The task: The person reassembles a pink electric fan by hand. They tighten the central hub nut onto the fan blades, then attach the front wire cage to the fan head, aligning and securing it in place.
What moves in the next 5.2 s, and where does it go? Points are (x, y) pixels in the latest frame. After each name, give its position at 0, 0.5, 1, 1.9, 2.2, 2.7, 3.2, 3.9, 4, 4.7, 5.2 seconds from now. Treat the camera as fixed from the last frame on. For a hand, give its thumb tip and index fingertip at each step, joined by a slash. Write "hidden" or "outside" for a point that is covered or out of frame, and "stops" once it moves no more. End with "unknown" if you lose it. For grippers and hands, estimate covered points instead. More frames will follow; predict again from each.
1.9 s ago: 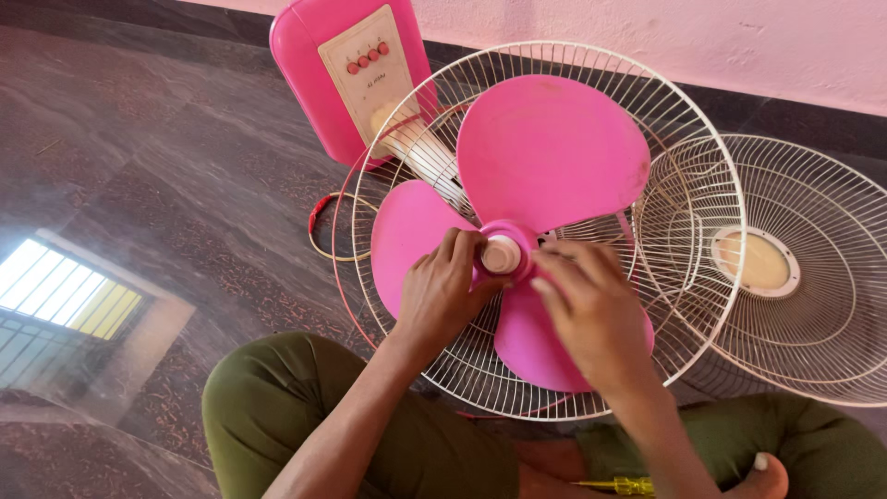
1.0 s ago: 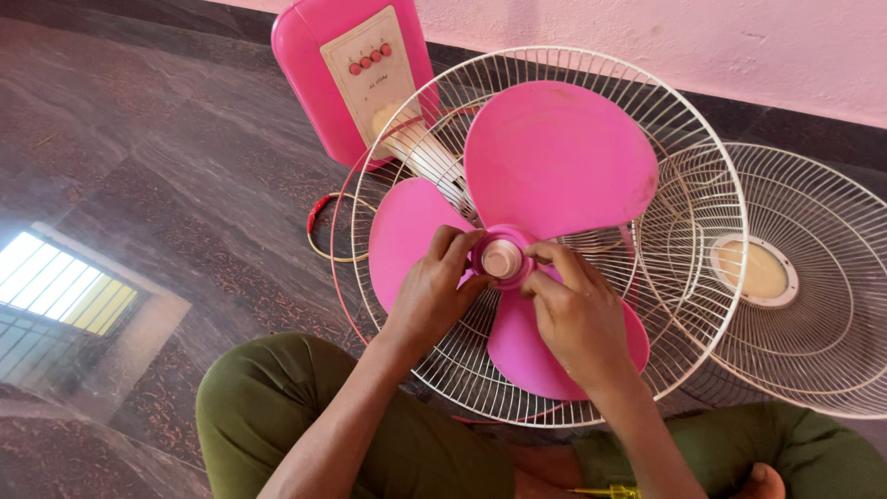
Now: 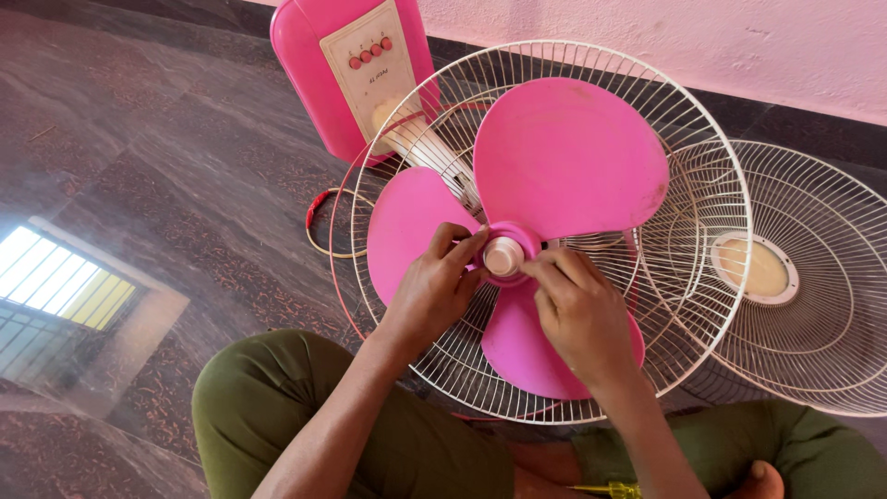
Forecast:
left hand: (482, 275)/(487, 231) (496, 278)/(487, 239) (497, 285)/(489, 239) (497, 290)/(492, 241) (496, 291)/(492, 237) (497, 279)/(486, 240) stops
right hand: (541, 285)/(526, 265) (521, 279)/(520, 252) (518, 280)/(516, 244) (513, 285)/(519, 252) (507, 282)/(526, 251) (513, 279)/(528, 255) (519, 279)/(518, 248) (522, 279)/(521, 249) (521, 280)/(528, 253) (517, 276)/(526, 251) (515, 276)/(513, 248)

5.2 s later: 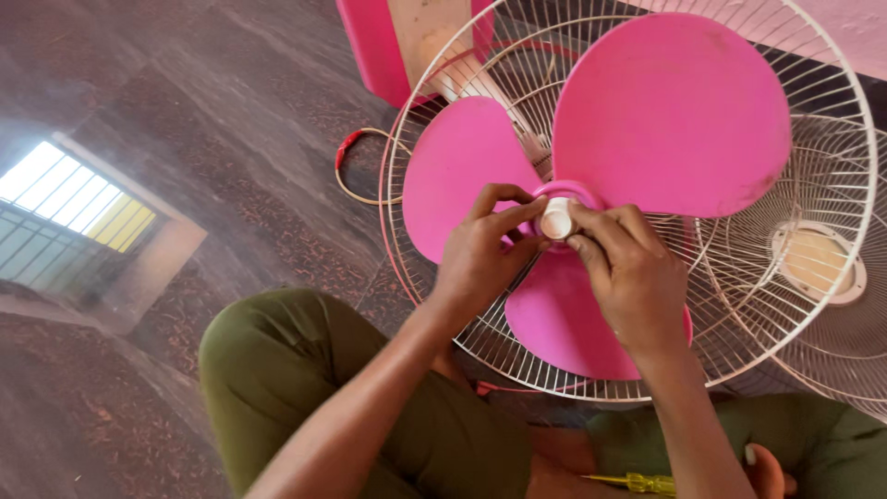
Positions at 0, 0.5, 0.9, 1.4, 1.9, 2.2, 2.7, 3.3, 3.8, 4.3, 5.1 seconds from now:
white hub nut: (557, 219) (557, 224) (560, 221) (558, 220) (559, 220) (562, 215) (564, 212) (559, 208) (565, 204) (577, 193) (585, 184)
pink three-blade fan rotor: (564, 209) (564, 215) (567, 213) (564, 210) (563, 209) (566, 203) (570, 198) (563, 194) (566, 191) (581, 181) (588, 170)
left hand: (543, 242)/(545, 202) (542, 244)/(537, 212) (546, 245)/(545, 202) (542, 241)/(547, 204) (545, 242)/(544, 204) (547, 238)/(545, 201) (553, 238)/(550, 202) (557, 235)/(544, 195) (558, 236)/(546, 195) (570, 219)/(564, 181) (562, 198)/(567, 168)
right hand: (572, 241)/(573, 210) (573, 250)/(570, 205) (563, 253)/(583, 215) (568, 243)/(572, 208) (571, 244)/(568, 206) (575, 237)/(573, 198) (585, 239)/(575, 198) (580, 233)/(570, 191) (579, 227)/(574, 186) (591, 216)/(593, 178) (594, 214)/(602, 185)

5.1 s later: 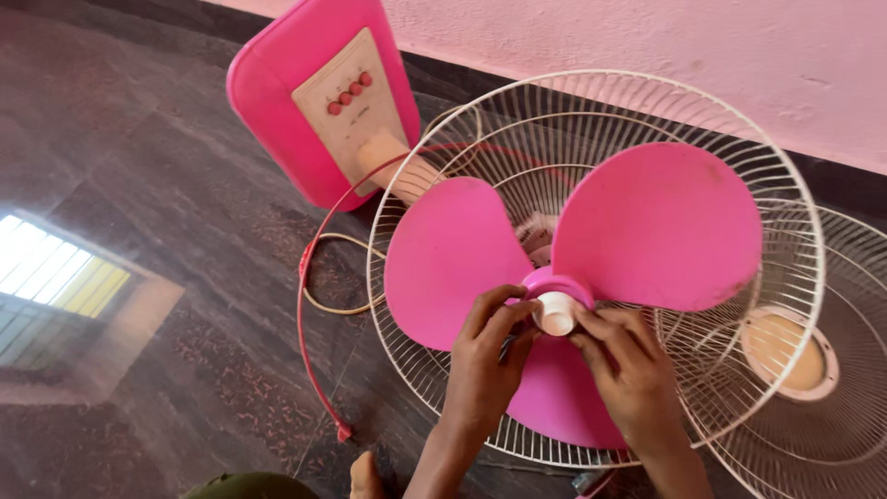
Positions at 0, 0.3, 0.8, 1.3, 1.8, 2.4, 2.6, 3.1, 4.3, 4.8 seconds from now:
white hub nut: (556, 313) (555, 316) (555, 317) (553, 317) (553, 317) (551, 318) (554, 318) (553, 317) (554, 323) (552, 335)
pink three-blade fan rotor: (557, 297) (556, 298) (556, 300) (555, 299) (555, 302) (553, 304) (556, 305) (555, 304) (555, 310) (552, 325)
left hand: (531, 331)/(534, 301) (544, 344)/(531, 302) (541, 344)/(536, 309) (551, 349)/(536, 299) (551, 346)/(539, 300) (553, 345)/(529, 301) (541, 352)/(536, 299) (550, 352)/(540, 297) (557, 354)/(546, 300) (555, 363)/(541, 313)
right hand: (569, 342)/(575, 312) (568, 350)/(581, 304) (569, 345)/(581, 317) (567, 343)/(583, 327) (566, 340)/(574, 320) (567, 344)/(575, 318) (568, 343)/(582, 325) (568, 344)/(583, 330) (568, 348)/(578, 321) (569, 363)/(576, 334)

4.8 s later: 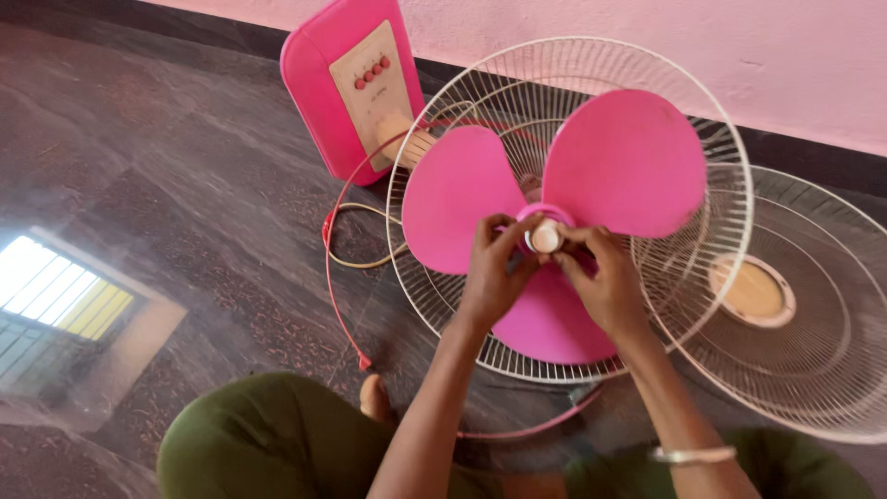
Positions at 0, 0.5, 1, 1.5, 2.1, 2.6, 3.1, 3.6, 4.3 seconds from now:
pink three-blade fan rotor: (545, 227) (540, 223) (535, 226) (543, 214) stops
left hand: (547, 258)/(535, 216) (540, 256)/(532, 211) (538, 258)/(526, 213) (537, 247)/(533, 205) (541, 237)/(519, 208) (536, 243)/(525, 199) (526, 239)/(537, 201) stops
right hand: (559, 259)/(564, 234) (552, 252)/(555, 230) (546, 254)/(548, 235) (557, 243)/(560, 222) (554, 241)/(545, 210) (555, 238)/(552, 205) (557, 234)/(558, 213) stops

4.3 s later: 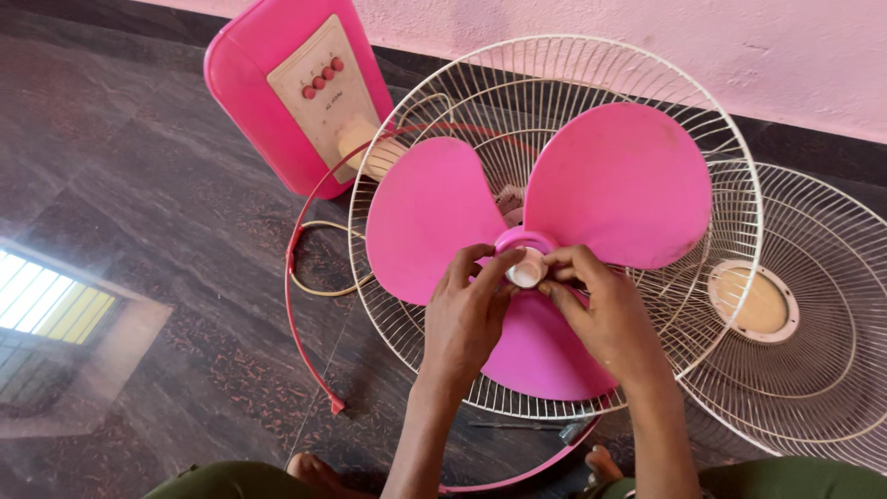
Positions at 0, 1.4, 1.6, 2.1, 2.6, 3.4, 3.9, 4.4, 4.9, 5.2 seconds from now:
left hand: (512, 292)/(518, 253) (510, 296)/(496, 251) (520, 300)/(492, 258) (518, 301)/(505, 249) (510, 294)/(508, 247) (519, 289)/(505, 257) (516, 286)/(500, 250) (518, 281)/(507, 252) (514, 277)/(502, 251) (514, 283)/(501, 261)
right hand: (543, 287)/(546, 260) (542, 293)/(556, 249) (537, 297)/(534, 246) (545, 294)/(550, 253) (543, 293)/(551, 266) (540, 286)/(551, 258) (537, 289)/(552, 255) (537, 291)/(548, 274) (535, 290)/(548, 264) (537, 295)/(541, 255)

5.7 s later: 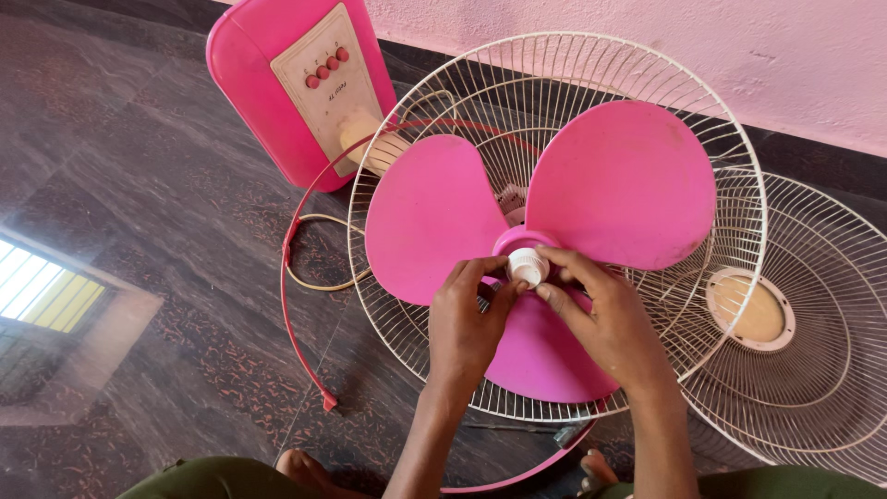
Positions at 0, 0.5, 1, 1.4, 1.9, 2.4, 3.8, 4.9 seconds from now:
left hand: (518, 285)/(503, 261) (516, 279)/(501, 264) (509, 276)/(499, 260) (517, 274)/(508, 251) (523, 276)/(506, 260) (524, 279)/(506, 263) (523, 280)/(506, 258) (495, 272)/(481, 250)
right hand: (540, 291)/(542, 251) (542, 291)/(554, 253) (541, 290)/(559, 266) (544, 288)/(553, 269) (542, 290)/(546, 254) (547, 288)/(542, 248) (534, 284)/(540, 251) (547, 268)/(555, 255)

